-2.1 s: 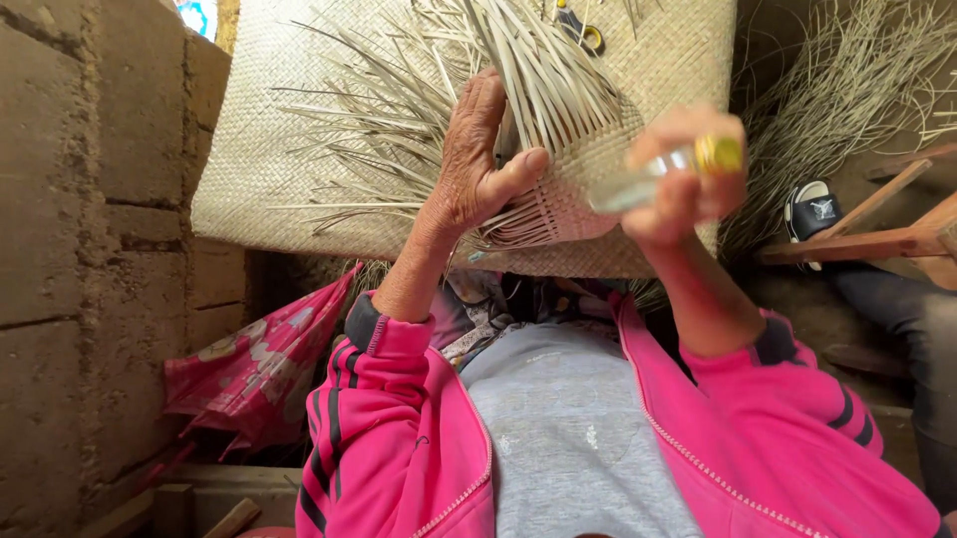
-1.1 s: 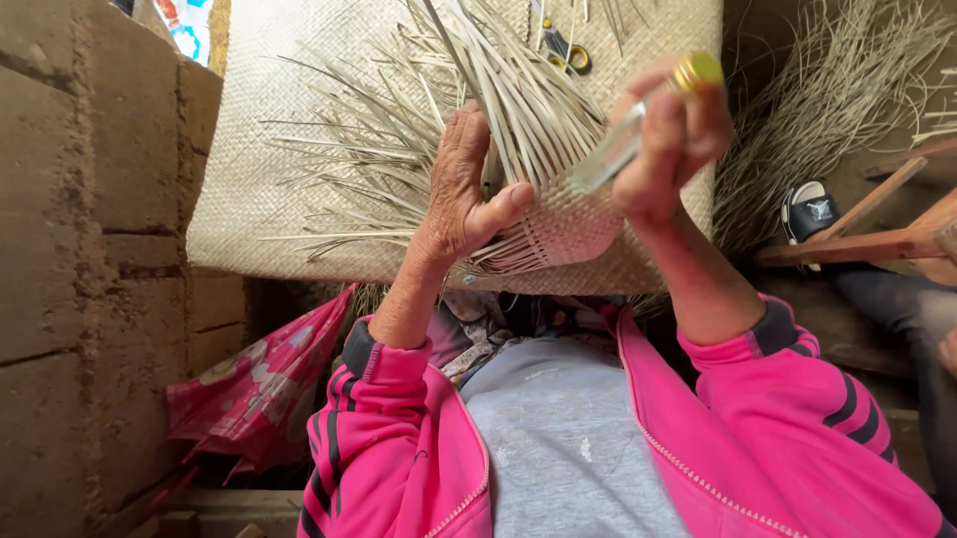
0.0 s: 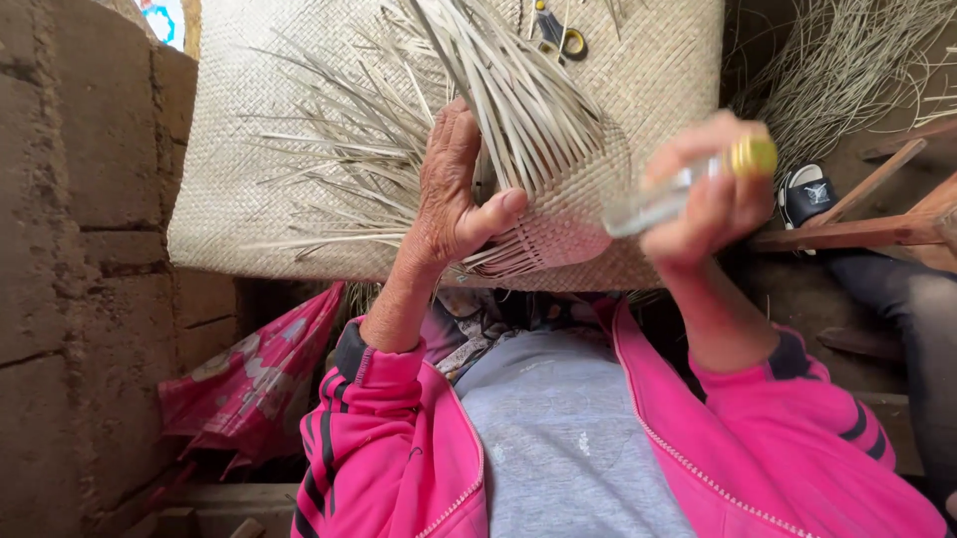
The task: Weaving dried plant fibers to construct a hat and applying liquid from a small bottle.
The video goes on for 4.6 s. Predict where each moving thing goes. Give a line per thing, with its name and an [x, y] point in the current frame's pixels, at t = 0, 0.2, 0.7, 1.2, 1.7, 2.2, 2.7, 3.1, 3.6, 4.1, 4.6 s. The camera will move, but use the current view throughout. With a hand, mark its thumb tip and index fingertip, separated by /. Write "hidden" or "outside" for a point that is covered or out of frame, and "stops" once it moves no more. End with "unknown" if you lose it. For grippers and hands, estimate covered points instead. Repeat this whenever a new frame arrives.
small glass bottle with gold cap: [688, 187] [673, 160] [643, 211] [613, 255] [669, 241] [625, 245] [638, 222] [709, 235] [655, 251] [641, 229] [652, 235]
partly woven straw hat on a wooden form: [544, 167] [543, 167] [534, 174] [537, 175] [532, 179] [534, 160] [540, 168] [533, 213] [533, 213] [539, 184] [546, 192]
left hand: [520, 192]/[505, 115] [522, 192]/[505, 126] [521, 198]/[506, 118] [523, 194]/[500, 132] [476, 274]/[476, 147] [472, 180]/[472, 163] [472, 200]/[480, 183] [494, 245]/[433, 163] [504, 256]/[487, 187] [477, 174]/[450, 143] [571, 281]/[480, 134]
right hand: [724, 135]/[715, 157] [694, 141]/[670, 145] [661, 195]/[648, 191] [619, 259]/[615, 219] [692, 186]/[657, 219] [638, 198]/[625, 221] [655, 171]/[640, 190] [780, 207]/[713, 216] [674, 248]/[663, 231] [669, 217]/[652, 207] [672, 228]/[658, 216]

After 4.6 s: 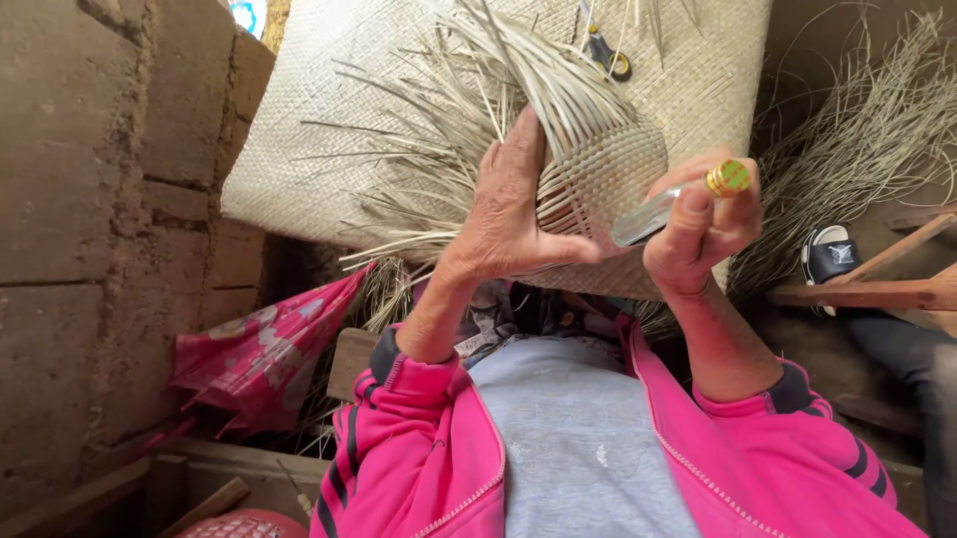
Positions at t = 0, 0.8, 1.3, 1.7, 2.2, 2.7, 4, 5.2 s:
small glass bottle with gold cap: [676, 206] [622, 135] [619, 142] [641, 222] [638, 225] [646, 241] [617, 118] [638, 85]
left hand: [594, 256]/[531, 109] [564, 272]/[532, 115] [564, 263]/[531, 109] stops
right hand: [695, 195]/[683, 195] [646, 113]/[638, 110] [642, 135]/[649, 112] [637, 217]/[634, 190] [642, 231]/[640, 199] [647, 245]/[645, 214] [663, 170]/[650, 140] [675, 52]/[645, 65]

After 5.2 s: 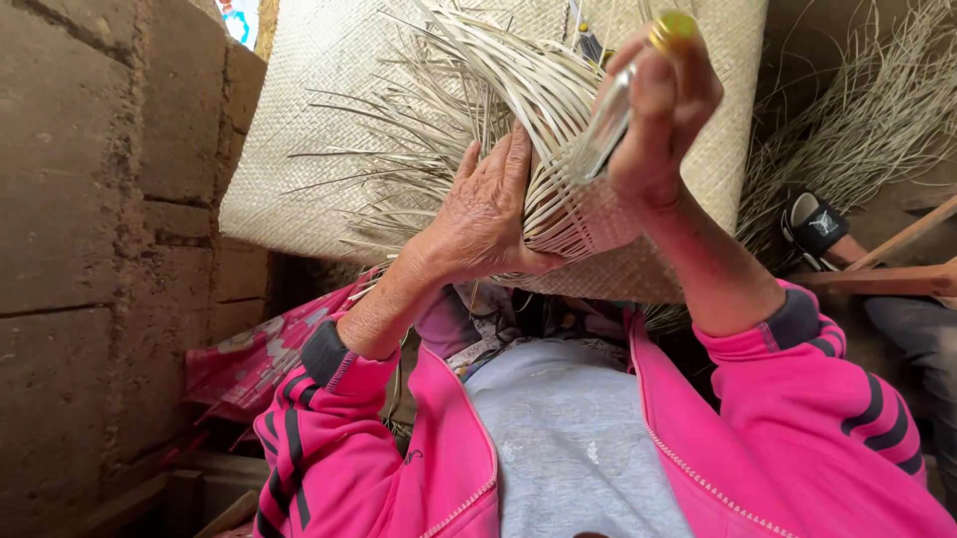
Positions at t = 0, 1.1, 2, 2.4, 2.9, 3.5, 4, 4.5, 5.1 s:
small glass bottle with gold cap: [621, 102] [613, 83] [669, 151] [702, 168] [706, 149] [709, 132] [698, 188] [668, 173] [646, 227]
right hand: [656, 69]/[628, 79] [650, 39]/[620, 57] [696, 100]/[668, 107] [724, 141]/[696, 147] [729, 113]/[698, 125] [742, 90]/[698, 105] [722, 157]/[698, 159] [688, 159]/[678, 135] [650, 229]/[648, 197]

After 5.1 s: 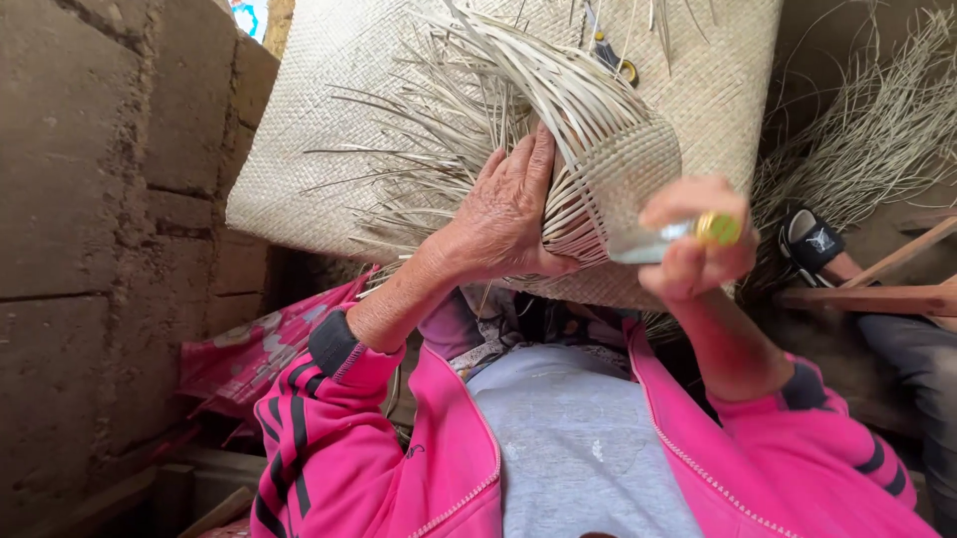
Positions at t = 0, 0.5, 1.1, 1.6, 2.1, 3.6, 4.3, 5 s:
small glass bottle with gold cap: [670, 238] [669, 222] [681, 242] [689, 225] [684, 178] [637, 123] [668, 118] [722, 196]
right hand: [674, 240]/[674, 208] [683, 224]/[668, 190] [704, 236]/[691, 210] [706, 220]/[692, 197] [702, 170]/[678, 148] [668, 97]/[645, 83] [704, 86]/[675, 90] [748, 173]/[714, 164]

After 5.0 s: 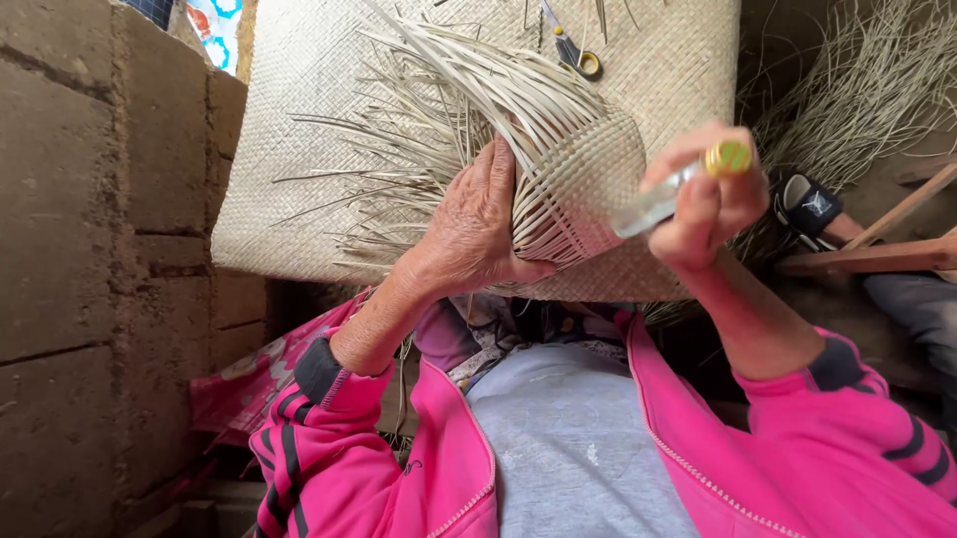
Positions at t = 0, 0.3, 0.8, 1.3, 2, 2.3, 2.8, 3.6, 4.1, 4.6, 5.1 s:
small glass bottle with gold cap: [679, 190] [585, 98] [590, 85] [574, 110] [611, 72] [649, 97] [638, 86] stops
partly woven straw hat on a wooden form: [553, 167] [553, 168] [552, 168] [554, 163] [551, 165] [555, 163] [557, 163] [563, 168] [539, 183] [529, 228] [521, 225]
left hand: [552, 275]/[507, 128] [550, 274]/[513, 132] [549, 275]/[507, 134] [554, 275]/[508, 135] [553, 269]/[512, 125] [554, 274]/[508, 141] [508, 268]/[492, 140] [476, 153]/[482, 175] [484, 191]/[488, 202] [475, 282]/[471, 262] [500, 282]/[492, 265]
right hand: [697, 168]/[667, 159] [615, 37]/[593, 49] [620, 20]/[608, 57] [601, 80]/[581, 76] [669, 18]/[633, 40] [655, 46]/[658, 71] [659, 70]/[649, 71] [669, 174]/[605, 132] [638, 175]/[582, 142] [536, 281]/[568, 254] [533, 281]/[534, 259]

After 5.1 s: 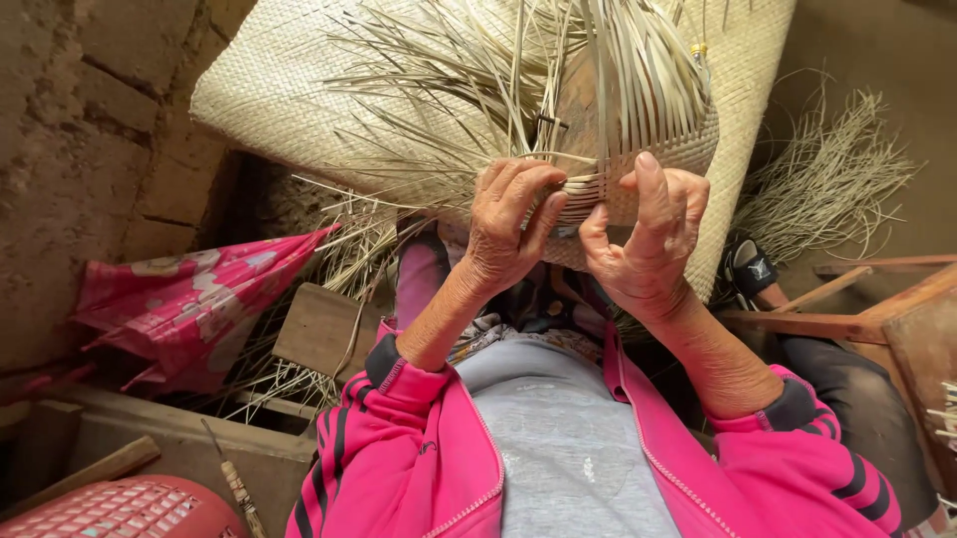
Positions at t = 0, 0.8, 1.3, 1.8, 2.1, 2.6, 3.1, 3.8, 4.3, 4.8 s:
partly woven straw hat on a wooden form: [622, 131] [625, 127] [637, 115] [638, 112] [643, 113] [648, 119] [647, 119] [652, 109] [638, 116] [638, 117]
left hand: [564, 196]/[564, 175] [581, 177]/[584, 164] [599, 168]/[579, 171] [592, 168]/[601, 131] [587, 177]/[608, 162] [584, 188]/[602, 167] [607, 167]/[591, 153] [600, 161]/[571, 173] [594, 161]/[575, 154] [595, 170]/[605, 161]
right hand: [605, 200]/[643, 157] [607, 174]/[671, 109] [629, 181]/[699, 97] [622, 176]/[645, 120] [620, 177]/[617, 141] [598, 192]/[607, 172] [621, 212]/[612, 212] [610, 192]/[618, 192] [628, 175]/[624, 167] [627, 170]/[627, 128]

